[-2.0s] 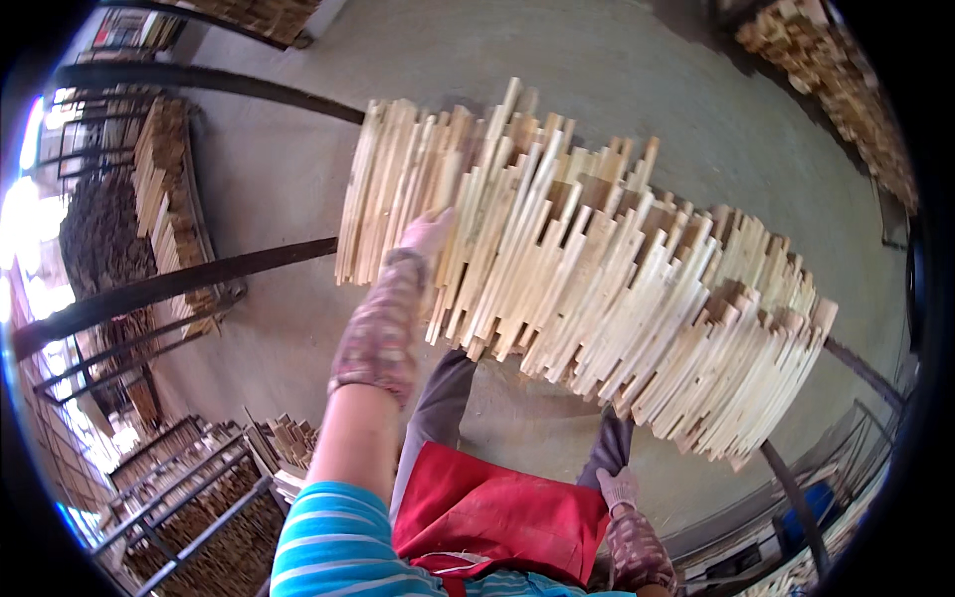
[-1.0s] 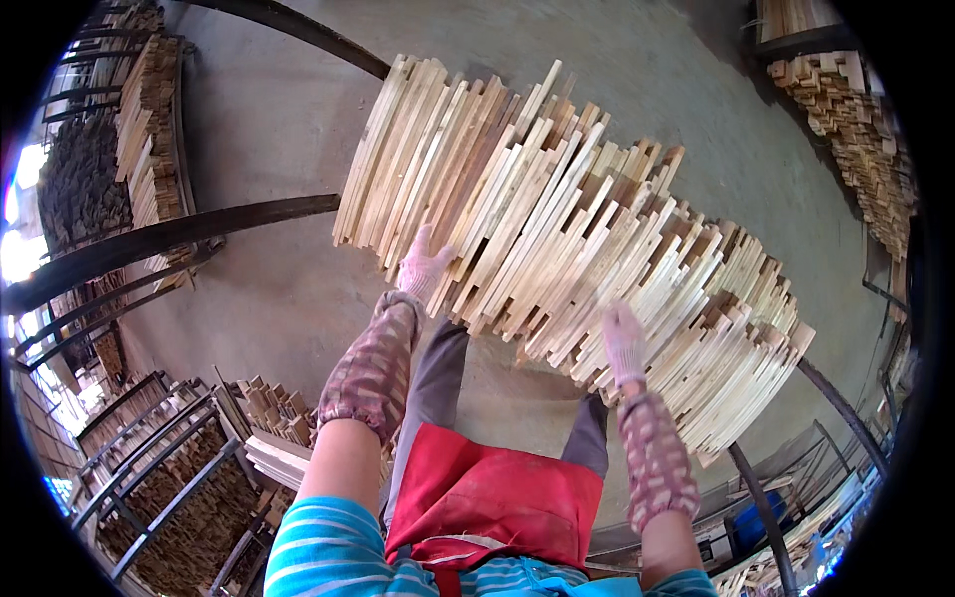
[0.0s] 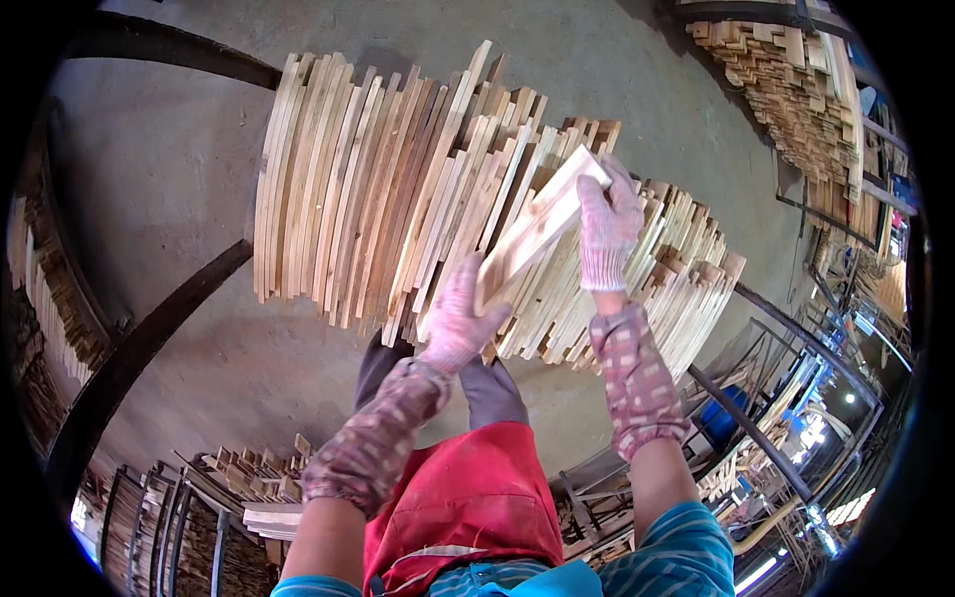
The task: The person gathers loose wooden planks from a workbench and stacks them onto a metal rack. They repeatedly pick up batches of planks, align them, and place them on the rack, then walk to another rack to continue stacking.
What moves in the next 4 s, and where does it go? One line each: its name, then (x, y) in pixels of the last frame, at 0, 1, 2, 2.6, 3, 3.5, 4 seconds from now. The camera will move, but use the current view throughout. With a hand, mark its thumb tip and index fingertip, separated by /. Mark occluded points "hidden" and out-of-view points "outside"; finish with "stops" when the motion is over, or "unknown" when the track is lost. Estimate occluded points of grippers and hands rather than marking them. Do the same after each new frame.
pale wooden plank: (516, 228) (243, 140) (258, 136) (274, 124) (264, 128) stops
short tan wooden plank: (528, 239) (424, 217) (414, 200) (425, 196) (413, 192) stops
left hand: (506, 307)/(473, 254) (248, 179)/(235, 165) (258, 153)/(257, 152) (265, 142)/(273, 154) (268, 105)/(270, 118) (264, 108)/(277, 120) (265, 103)/(260, 121)
right hand: (584, 177)/(594, 166) (429, 232)/(438, 227) (415, 228)/(436, 217) (423, 233)/(443, 221) (417, 233)/(437, 222) stops

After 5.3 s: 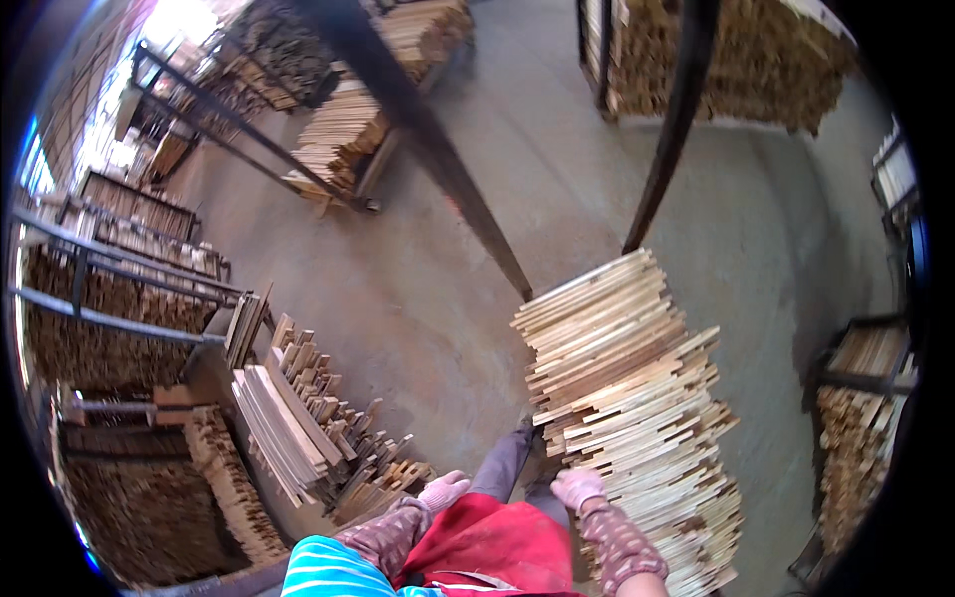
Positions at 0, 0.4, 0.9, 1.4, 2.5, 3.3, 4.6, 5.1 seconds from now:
left hand: (470, 483)/(463, 477) (430, 497)/(436, 501) (360, 446)/(367, 452) (352, 410)/(350, 425) (358, 133)/(357, 147) (385, 106)/(383, 114) outside outside
right hand: (554, 484)/(563, 482) (562, 517)/(570, 514) (490, 431)/(505, 428) (415, 356)/(428, 358) (448, 216)/(457, 225) (441, 168)/(443, 179) (499, 33)/(513, 45) outside

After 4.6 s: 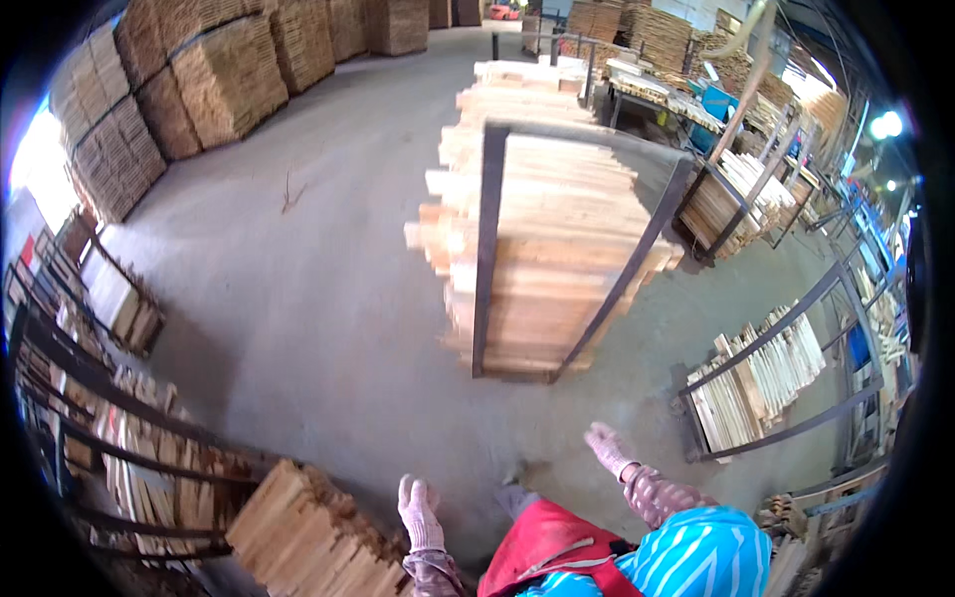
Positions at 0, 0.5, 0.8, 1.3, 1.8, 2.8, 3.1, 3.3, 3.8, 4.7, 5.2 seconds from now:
metal rack cart loaded with planks: (534, 224) (534, 224) (522, 208) (527, 212) (530, 216) (532, 175) (535, 170) (535, 163) (528, 160) (521, 176) (513, 185)
left hand: (418, 485)/(415, 477) (486, 198)/(448, 179) (459, 208)/(441, 206) (465, 209)/(439, 199) (465, 202)/(446, 198) (492, 169)/(490, 176) (480, 162)/(474, 169) (472, 154)/(465, 161) (456, 151)/(447, 162) (455, 159)/(455, 169) (462, 166)/(453, 163)
right hand: (586, 439)/(593, 429) (649, 222)/(675, 211) (639, 240)/(650, 230) (669, 243)/(661, 234) (667, 235)/(662, 231) (644, 197)/(650, 198) (636, 197)/(644, 196) (626, 186)/(636, 185) (596, 168)/(607, 165) (562, 166)/(572, 167) (570, 170)/(577, 171)

